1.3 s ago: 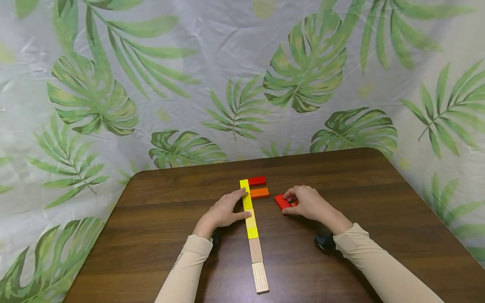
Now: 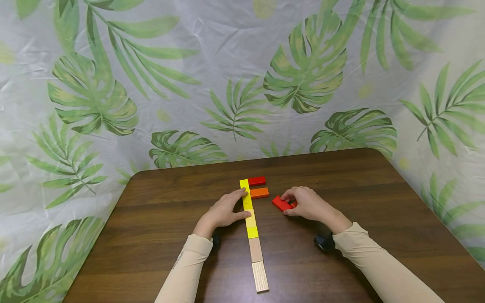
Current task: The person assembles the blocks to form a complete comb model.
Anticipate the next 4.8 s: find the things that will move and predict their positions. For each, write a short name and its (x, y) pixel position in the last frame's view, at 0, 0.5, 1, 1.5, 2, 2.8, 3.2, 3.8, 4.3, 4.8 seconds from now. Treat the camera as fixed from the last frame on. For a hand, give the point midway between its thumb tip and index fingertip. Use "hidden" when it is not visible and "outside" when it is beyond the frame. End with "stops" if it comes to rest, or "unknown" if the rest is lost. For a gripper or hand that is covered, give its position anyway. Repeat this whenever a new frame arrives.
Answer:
red wooden block: (283, 205) (282, 204) (281, 204) (279, 202) (275, 203) (271, 203) (269, 203) (265, 206) stops
right hand: (287, 206) (286, 207) (289, 205) (286, 203) (283, 204) (279, 203) (276, 202) (273, 205) (270, 205) (269, 206)

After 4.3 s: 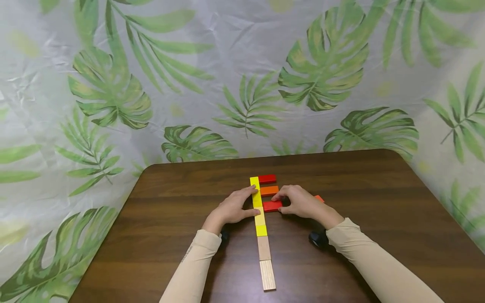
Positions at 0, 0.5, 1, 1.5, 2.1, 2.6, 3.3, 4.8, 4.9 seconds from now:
orange wooden block: (317, 200) (317, 200) (317, 200) (317, 200) (310, 202) (314, 204) (313, 204) (292, 214) (290, 215)
right hand: (280, 205) (279, 205) (281, 203) (296, 203) (297, 203) (316, 203) (323, 203) (302, 213) (301, 214)

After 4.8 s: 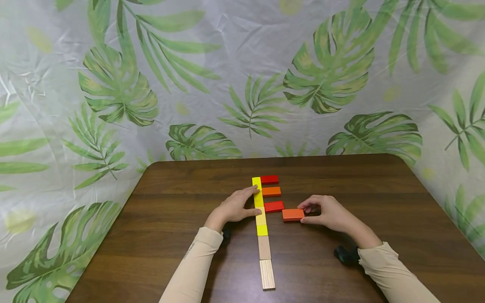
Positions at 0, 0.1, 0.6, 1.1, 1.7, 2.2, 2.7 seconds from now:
orange wooden block: (293, 215) (292, 215) (284, 218) (278, 219) stops
right hand: (304, 214) (303, 215) (295, 217) (289, 218) stops

